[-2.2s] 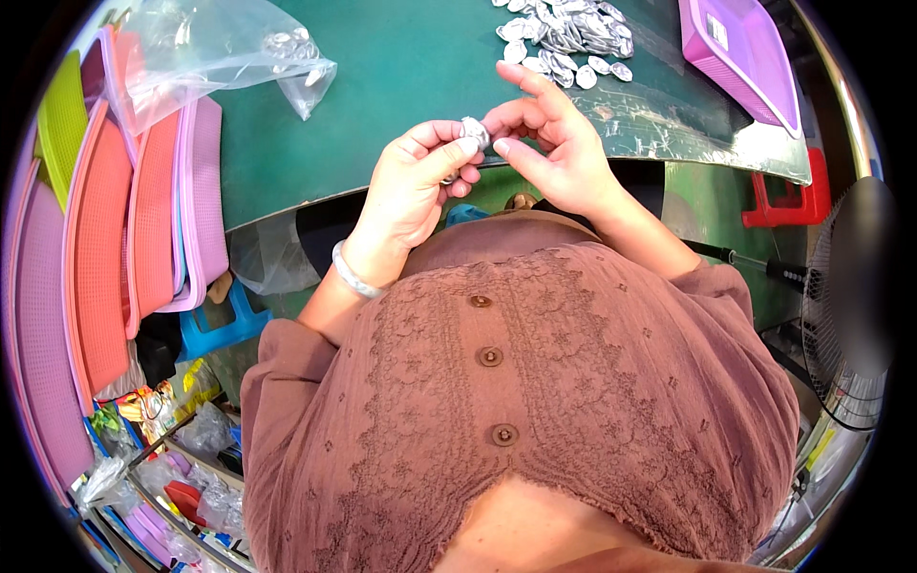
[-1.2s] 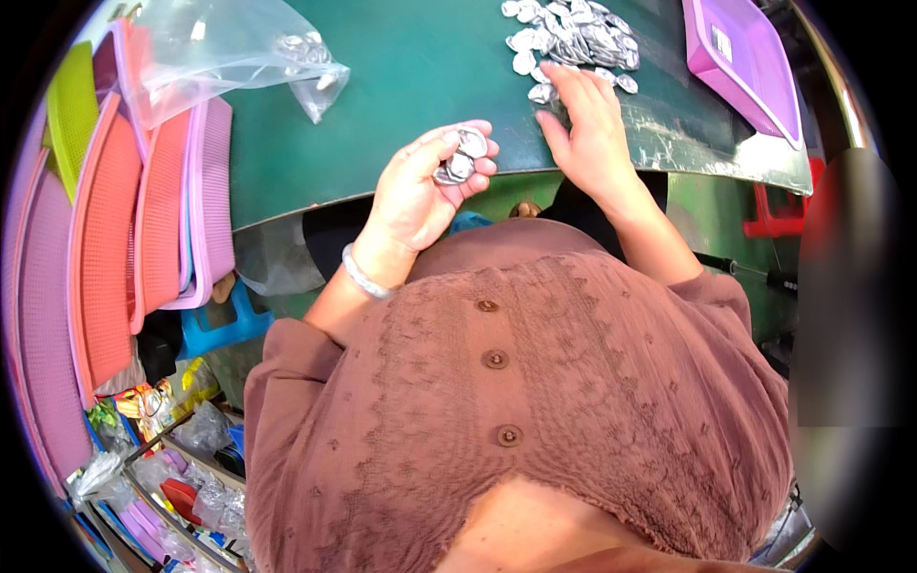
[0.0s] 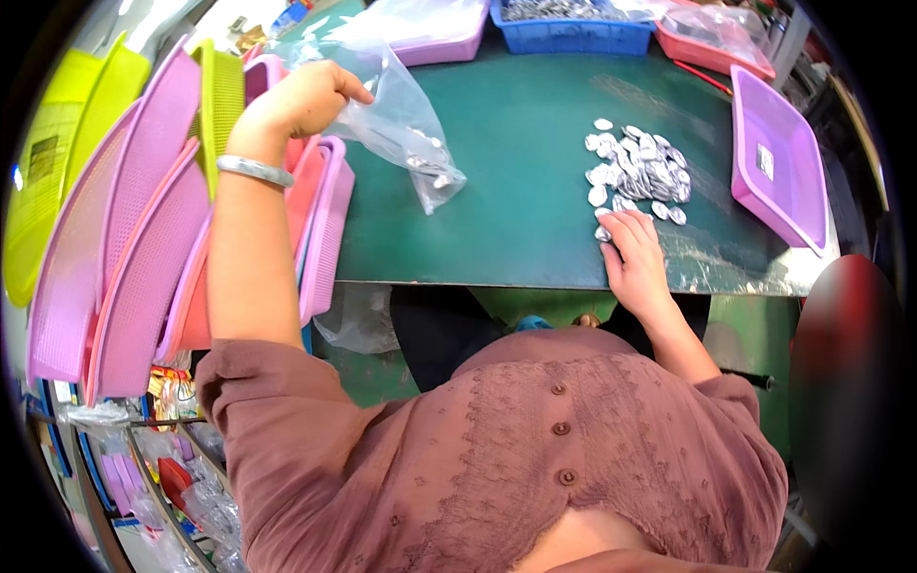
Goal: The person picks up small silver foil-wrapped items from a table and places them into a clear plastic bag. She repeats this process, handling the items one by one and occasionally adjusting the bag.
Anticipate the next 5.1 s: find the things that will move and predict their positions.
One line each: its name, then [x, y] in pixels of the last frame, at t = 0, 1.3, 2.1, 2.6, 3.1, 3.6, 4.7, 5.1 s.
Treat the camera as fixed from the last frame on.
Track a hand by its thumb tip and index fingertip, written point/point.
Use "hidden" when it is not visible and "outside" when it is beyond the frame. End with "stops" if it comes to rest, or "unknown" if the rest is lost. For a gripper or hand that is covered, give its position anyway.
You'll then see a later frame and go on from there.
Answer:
silver oval piece: [598, 196] [595, 194] [577, 199] [591, 232] [585, 233] [563, 240] hidden hidden
silver oval piece: [603, 233] [603, 233] [603, 233] [604, 235] [604, 237] [604, 239] [600, 276] [596, 273]
left hand: [337, 100]/[364, 97] [583, 204]/[596, 182] [575, 203]/[567, 188] [588, 229]/[593, 225] [587, 231]/[600, 228] [559, 218]/[577, 233] [589, 284]/[585, 261] [587, 284]/[587, 265]
right hand: [610, 247]/[606, 217] [609, 250]/[609, 207] [609, 243]/[614, 208] [604, 244]/[616, 204] [602, 246]/[609, 208] [617, 249]/[619, 208] [612, 249]/[602, 219] [610, 275]/[599, 245]

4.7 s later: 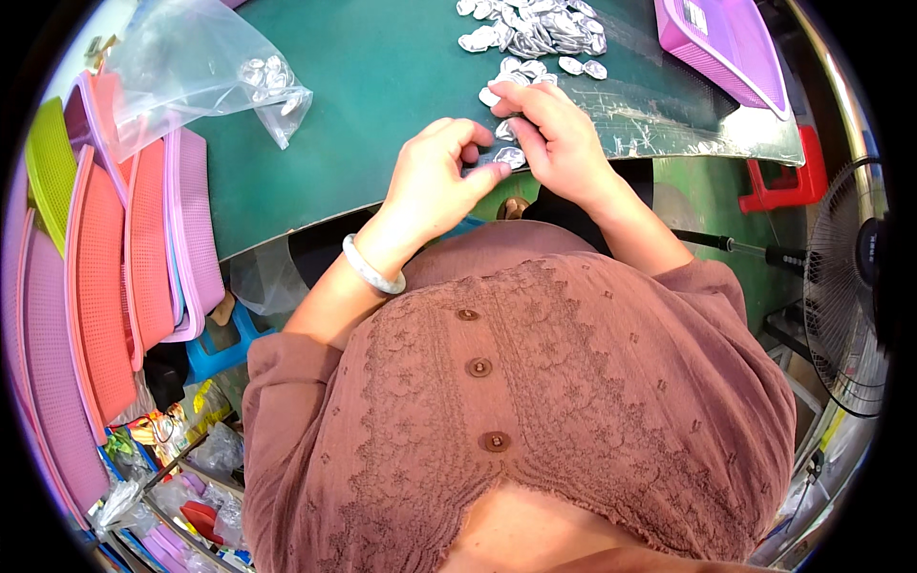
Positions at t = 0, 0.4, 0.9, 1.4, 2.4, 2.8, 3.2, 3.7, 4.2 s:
silver oval piece: [510, 158] [504, 155] [470, 142] [443, 158] hidden hidden hidden hidden hidden
silver oval piece: [506, 130] [506, 131] [506, 131] [516, 157] [478, 139] [476, 142] [479, 153] hidden hidden
silver oval piece: [490, 96] [490, 96] [490, 96] [490, 96] [495, 116] [490, 135] stops
handful of silver oval pieces: hidden hidden hidden [440, 162] [452, 171] [453, 173] [458, 180] [453, 156] [451, 155]
left hand: [499, 170]/[487, 144] [496, 170]/[490, 148] [461, 139]/[462, 136] [449, 132]/[458, 124] [468, 136]/[470, 138] [472, 135]/[473, 142] [482, 145]/[481, 143] [490, 153]/[486, 146] [490, 150]/[485, 138]
right hand: [519, 121]/[496, 88] [522, 155]/[498, 119] [517, 145]/[503, 96] [529, 163]/[516, 118] [518, 134]/[495, 97] [499, 138]/[488, 91] [500, 131]/[496, 85] [502, 132]/[501, 85] [500, 129]/[491, 90]

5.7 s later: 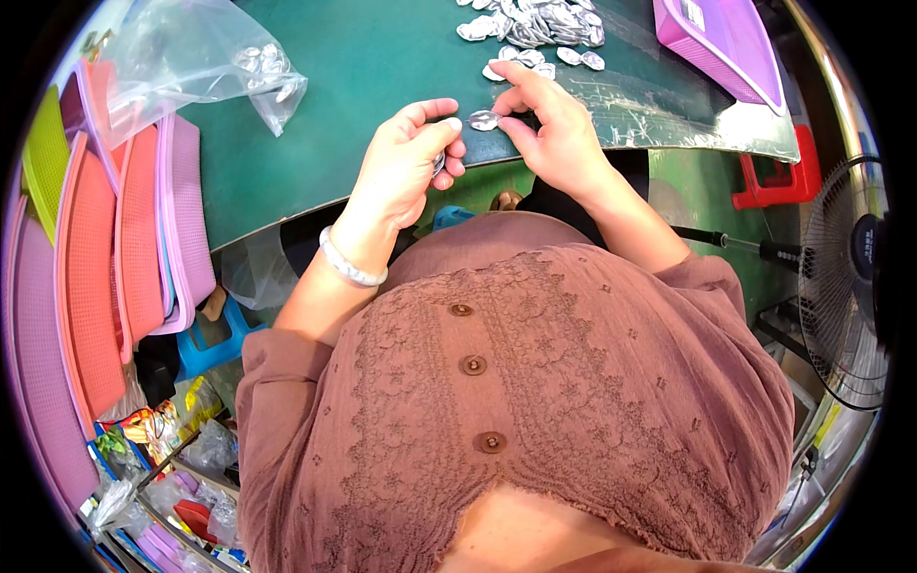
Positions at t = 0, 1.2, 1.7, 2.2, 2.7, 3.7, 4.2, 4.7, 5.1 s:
silver oval piece: [484, 120] [485, 121] [446, 133] hidden hidden hidden hidden hidden hidden
silver oval piece: [494, 72] [494, 72] [499, 87] [489, 104] [478, 112] [456, 131] hidden hidden hidden
silver oval piece: hidden hidden hidden [518, 85] [513, 92] [504, 102] [483, 121] stops
handful of silver oval pieces: [438, 162] [448, 147] [438, 140] [447, 148] [448, 157] [437, 147] [450, 163] [451, 159] [455, 152]
left hand: [456, 118]/[462, 115] [467, 127]/[473, 101] [434, 115]/[449, 108] [452, 105]/[469, 107] [457, 110]/[472, 114] [440, 117]/[456, 107] [457, 105]/[478, 120] [465, 119]/[481, 112] [473, 136]/[482, 107]
right hand: [508, 122]/[496, 72] [505, 104]/[500, 48] [511, 102]/[491, 54] [504, 113]/[484, 45] [496, 123]/[497, 31] [520, 109]/[510, 53] [502, 132]/[487, 61] [501, 124]/[501, 41] [528, 97]/[532, 30]

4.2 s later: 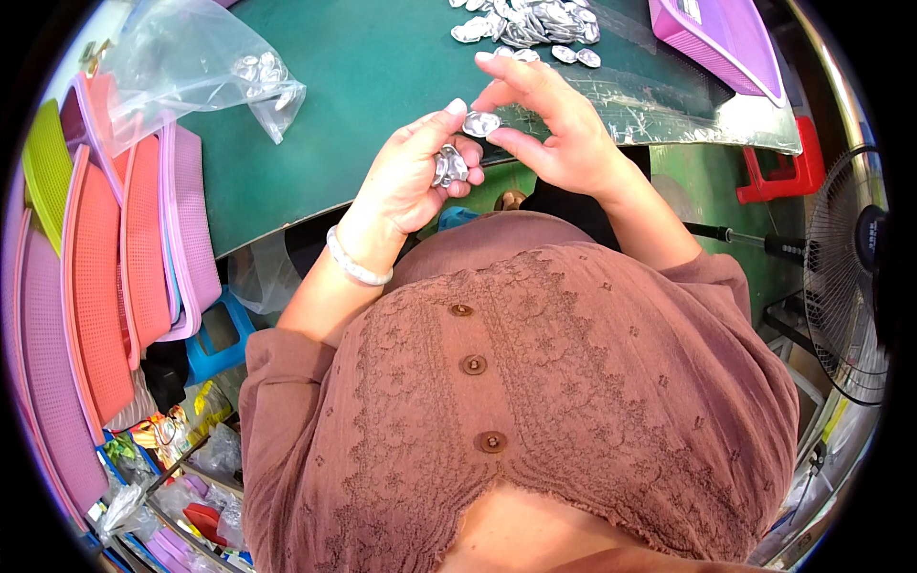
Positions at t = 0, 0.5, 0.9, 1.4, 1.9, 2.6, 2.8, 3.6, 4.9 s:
silver oval piece: hidden hidden [535, 75] [512, 94] [493, 110] [480, 117] [484, 123] [483, 121] hidden
handful of silver oval pieces: [449, 166] [449, 161] [453, 154] [446, 151] [454, 157] [451, 160] [451, 163] [450, 137] hidden
left hand: [454, 108]/[475, 122] [461, 121]/[478, 114] [471, 138]/[479, 108] [449, 123]/[460, 114] [462, 113]/[476, 116] [456, 116]/[474, 117] [465, 123]/[476, 113] [475, 139]/[475, 101] [110, 103]/[122, 86]
right hand: [500, 133]/[481, 62] [499, 125]/[494, 42] [525, 97]/[525, 30] [529, 108]/[521, 46] [510, 120]/[496, 50] [501, 126]/[498, 41] [501, 125]/[499, 41] [505, 125]/[502, 35] [509, 117]/[499, 69]

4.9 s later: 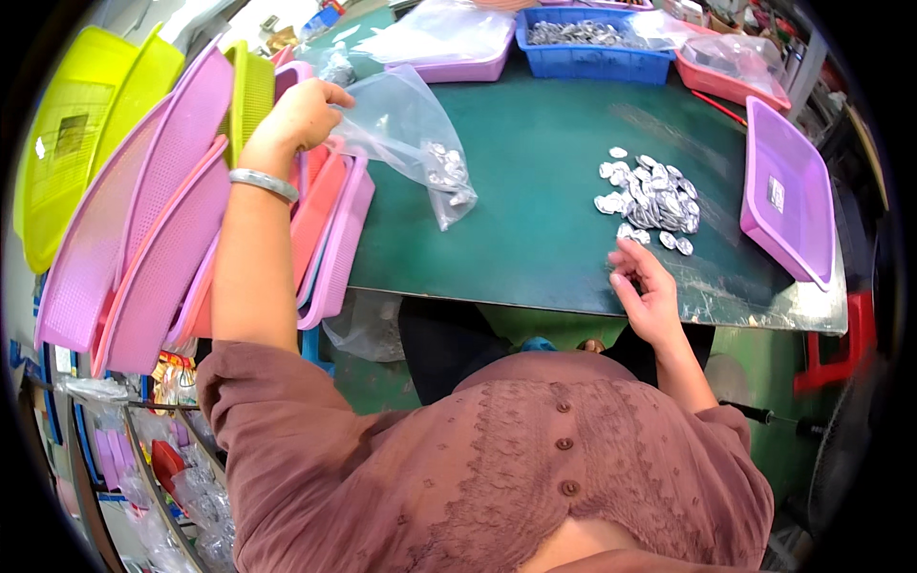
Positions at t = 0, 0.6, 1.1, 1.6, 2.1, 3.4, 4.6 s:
clear plastic bag: [405, 136] [425, 110] [427, 152] stops
pile of silver oval pieces: [656, 198] [656, 198] [647, 196] [590, 228] [593, 234] [589, 226] [589, 226]
silver oval piece: hidden hidden hidden hidden [560, 240] [576, 265] hidden
left hand: [333, 115]/[345, 107] [428, 76]/[438, 75] [444, 91]/[454, 72] [560, 227]/[558, 201] [563, 244]/[561, 237] [566, 263]/[575, 246] [541, 246]/[544, 245]
right hand: [616, 280]/[620, 241] [614, 278]/[617, 243] [634, 215]/[653, 169] [593, 256]/[589, 201] [593, 254]/[594, 215] [591, 273]/[592, 224] [564, 254]/[558, 203]

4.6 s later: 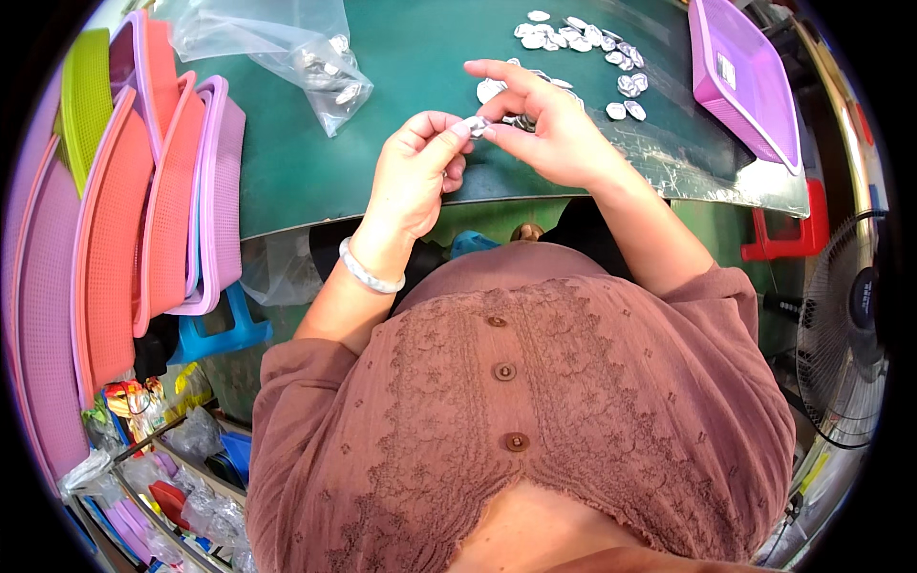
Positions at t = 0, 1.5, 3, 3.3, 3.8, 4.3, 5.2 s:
silver oval piece: [476, 126] [449, 154] hidden hidden hidden hidden hidden
silver oval piece: hidden hidden [482, 131] [483, 131] [469, 134] [458, 151] [435, 159]
left hand: [459, 126]/[462, 125] [439, 129]/[455, 132] [465, 130]/[476, 128] [463, 129]/[477, 123] [449, 135]/[468, 114] [434, 125]/[463, 125] [432, 135]/[448, 129]
right hand: [492, 132]/[474, 70] [499, 120]/[478, 70] [512, 129]/[510, 69] [507, 137]/[507, 70] [516, 133]/[504, 73] [509, 137]/[494, 84] [482, 129]/[459, 80]

